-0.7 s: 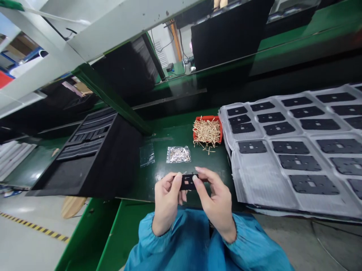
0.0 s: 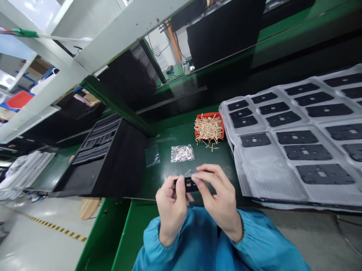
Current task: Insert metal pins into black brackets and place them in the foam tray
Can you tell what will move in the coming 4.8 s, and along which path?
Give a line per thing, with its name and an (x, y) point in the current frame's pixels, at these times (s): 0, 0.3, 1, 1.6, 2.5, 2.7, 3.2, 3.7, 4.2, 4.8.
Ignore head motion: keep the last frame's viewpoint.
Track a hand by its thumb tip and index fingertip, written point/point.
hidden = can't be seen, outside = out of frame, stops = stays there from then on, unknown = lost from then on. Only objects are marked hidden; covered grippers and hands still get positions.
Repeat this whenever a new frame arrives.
black plastic bracket: (189, 184) (190, 183) (188, 188) (198, 192) (203, 203) (203, 199) (207, 210) (210, 208) (204, 206) (205, 209)
left hand: (184, 176)/(188, 185) (182, 181)/(186, 187) (180, 180)/(185, 188) (187, 200)/(198, 197) (191, 203)/(205, 208) (191, 204)/(206, 206) (197, 216)/(209, 217) (200, 214)/(212, 211) (193, 217)/(204, 215) (196, 216)/(205, 215)
right hand: (199, 178)/(194, 178) (192, 185)/(197, 169) (200, 184)/(195, 177) (205, 190)/(204, 197) (214, 206)/(204, 214) (212, 201)/(204, 206) (222, 218)/(213, 216) (221, 212)/(215, 219) (219, 206)/(222, 207) (217, 211)/(215, 216)

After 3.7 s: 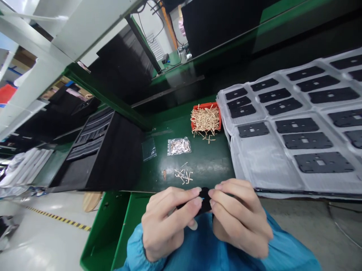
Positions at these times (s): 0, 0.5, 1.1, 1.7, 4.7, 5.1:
black plastic bracket: (202, 200) (196, 198) (197, 201) (196, 204) (200, 211) hidden
left hand: (192, 207)/(203, 203) (184, 209)/(195, 207) (187, 209)/(196, 207) (186, 212)/(196, 210) (178, 241)/(187, 236) (167, 100)/(164, 98)
right hand: (213, 204)/(207, 211) (210, 198)/(214, 199) (209, 202)/(207, 208) (209, 198)/(207, 213) (213, 214)/(210, 194) (201, 190)/(190, 184)

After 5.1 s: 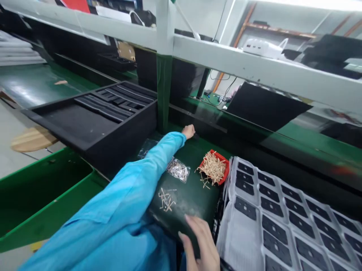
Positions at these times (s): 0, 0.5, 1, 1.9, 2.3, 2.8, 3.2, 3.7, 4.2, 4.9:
black plastic bracket: (245, 209) (245, 209) (245, 209) (245, 209) (245, 209) (245, 209) (245, 209) (245, 209) (248, 208) (196, 191)
small bent metal pin: hidden hidden hidden hidden hidden (175, 197) (182, 199) (190, 202) (194, 203) (201, 206)
left hand: (201, 130)/(198, 126) (168, 189)/(167, 185) (169, 188)/(173, 189) (172, 187)/(175, 194) (170, 191)/(173, 198) (175, 183)/(175, 190) (172, 178)/(173, 151) (218, 198)/(213, 187) (241, 212)/(245, 201) (198, 189)/(197, 187)
right hand: (187, 233)/(184, 221) (180, 214)/(175, 213) (182, 197)/(182, 197) (177, 199)/(174, 203) (176, 203)/(172, 207) (181, 206)/(177, 207) (188, 188)/(188, 185) (194, 203)/(188, 207) (193, 209)/(187, 210) (200, 210)/(196, 209)

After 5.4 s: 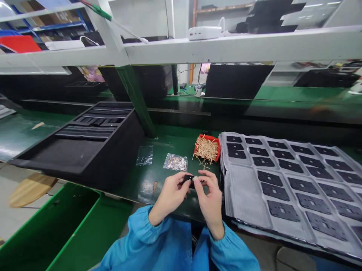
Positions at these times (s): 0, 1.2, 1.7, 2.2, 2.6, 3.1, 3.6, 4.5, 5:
black plastic bracket: (188, 180) (192, 189) (192, 192) (191, 195) (190, 197) (194, 205) (191, 206) (187, 204) (188, 210)
left hand: (193, 181)/(195, 178) (188, 184)/(194, 185) (184, 182)/(190, 190) (183, 182)/(185, 195) (198, 192)/(188, 196) (186, 187)/(189, 202) (188, 190)/(188, 201) (196, 195)/(188, 200) (195, 206)/(195, 207)
right hand: (196, 179)/(194, 181) (196, 188)/(194, 190) (203, 189)/(205, 187) (200, 201)/(204, 194) (203, 203)/(208, 199) (204, 208)/(203, 200) (204, 204)/(200, 205) (203, 210)/(207, 206) (206, 210)/(201, 208)

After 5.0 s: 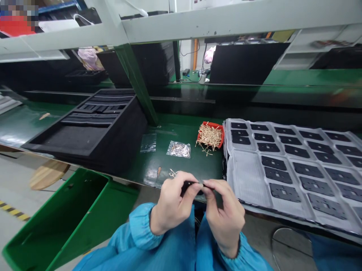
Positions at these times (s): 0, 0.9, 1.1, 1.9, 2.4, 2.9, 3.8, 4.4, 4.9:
black plastic bracket: (191, 187) (205, 209) (203, 209) (190, 117) hidden hidden hidden hidden hidden
small bent metal pin: hidden hidden hidden hidden hidden (179, 174) (180, 162) (180, 158) hidden
left hand: (197, 183)/(198, 185) (208, 220)/(207, 220) (210, 214)/(213, 216) (195, 114)/(193, 111) (176, 171)/(176, 169) (170, 168)/(176, 167) (176, 165)/(179, 167) (162, 154)/(175, 139) (205, 131)/(208, 133)
right hand: (208, 188)/(203, 186) (213, 210)/(212, 217) (212, 209)/(212, 216) (194, 186)/(191, 181) (193, 182)/(191, 185) (181, 174)/(180, 178) (176, 169)/(175, 172) (187, 153)/(181, 157) (204, 158)/(199, 164)

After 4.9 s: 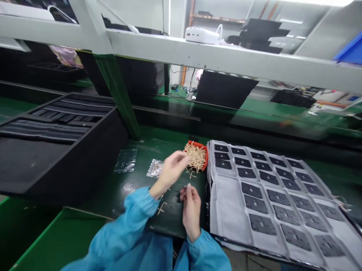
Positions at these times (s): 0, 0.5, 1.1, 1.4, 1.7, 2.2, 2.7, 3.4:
black plastic bracket: (223, 164) (228, 163) (167, 191) (166, 197) (163, 198) (161, 200) (163, 203) (156, 212)
left hand: (192, 158)/(195, 159) (232, 160)/(229, 153) (171, 191)/(168, 189) (173, 197)/(169, 195) (172, 199)/(168, 196) (169, 202)/(167, 198) (160, 199)/(161, 205) (162, 202)/(157, 210)
right hand: (189, 185)/(183, 191) (189, 190)/(185, 193) (182, 195)/(179, 198) (175, 196)/(172, 200) (171, 195)/(168, 199) (169, 197)/(167, 200) (168, 204)/(165, 204) (172, 216)/(173, 211)

